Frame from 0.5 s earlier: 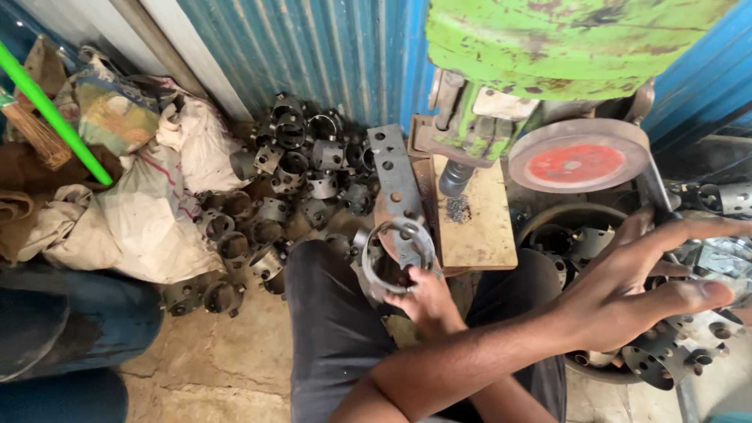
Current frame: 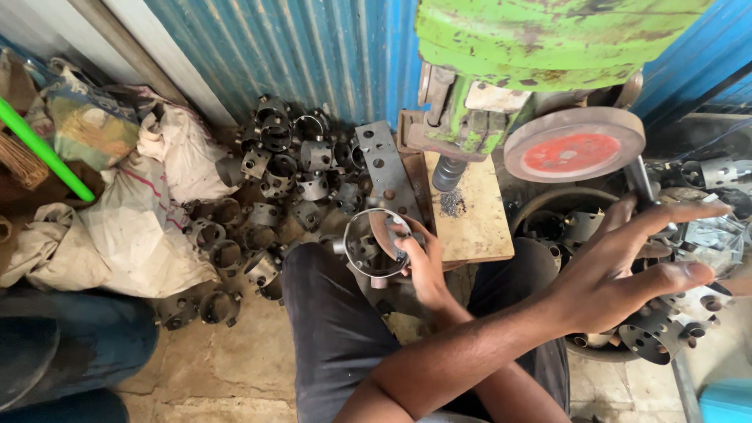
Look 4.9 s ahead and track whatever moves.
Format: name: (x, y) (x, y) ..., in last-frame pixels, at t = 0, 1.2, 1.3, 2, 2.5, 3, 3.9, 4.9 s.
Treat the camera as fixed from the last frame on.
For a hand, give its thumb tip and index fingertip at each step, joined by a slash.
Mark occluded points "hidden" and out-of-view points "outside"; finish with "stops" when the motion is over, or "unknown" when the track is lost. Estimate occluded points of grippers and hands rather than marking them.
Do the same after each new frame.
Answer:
metal ring collar with bolts: (377, 243) (401, 229) (401, 229) (404, 205) (404, 197) stops
drill press feed handle: (642, 188) (626, 195) (626, 201) (637, 178) (638, 180) (642, 188) (622, 192) (618, 191)
left hand: (679, 283)/(689, 232) (683, 301)/(668, 225) (663, 331)/(653, 252) (419, 233)/(396, 175) (419, 223)/(398, 168) stops
right hand: (395, 233)/(390, 212) (680, 194)/(632, 170) (676, 169)/(632, 141) (620, 148)/(603, 102) (623, 161)/(598, 116) (632, 163)/(605, 132) (606, 162)/(591, 181) (604, 163)/(588, 183)

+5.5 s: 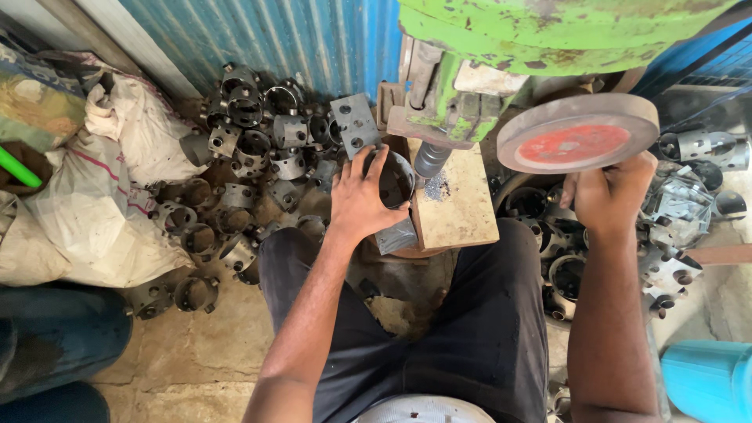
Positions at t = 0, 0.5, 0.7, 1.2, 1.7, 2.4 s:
drill press feed handle: (602, 174) (600, 174) (608, 177) (591, 172) (585, 156) (602, 122)
left hand: (403, 209)/(383, 148) (403, 207)/(383, 146) (403, 207)/(382, 146) (401, 208)/(382, 147) (400, 203)/(381, 143) (391, 192)/(348, 154)
right hand: (588, 142)/(568, 161) (585, 140)/(565, 157) (601, 149)/(586, 162) (580, 148)/(562, 152) (570, 146)/(557, 137) (599, 125)/(583, 128)

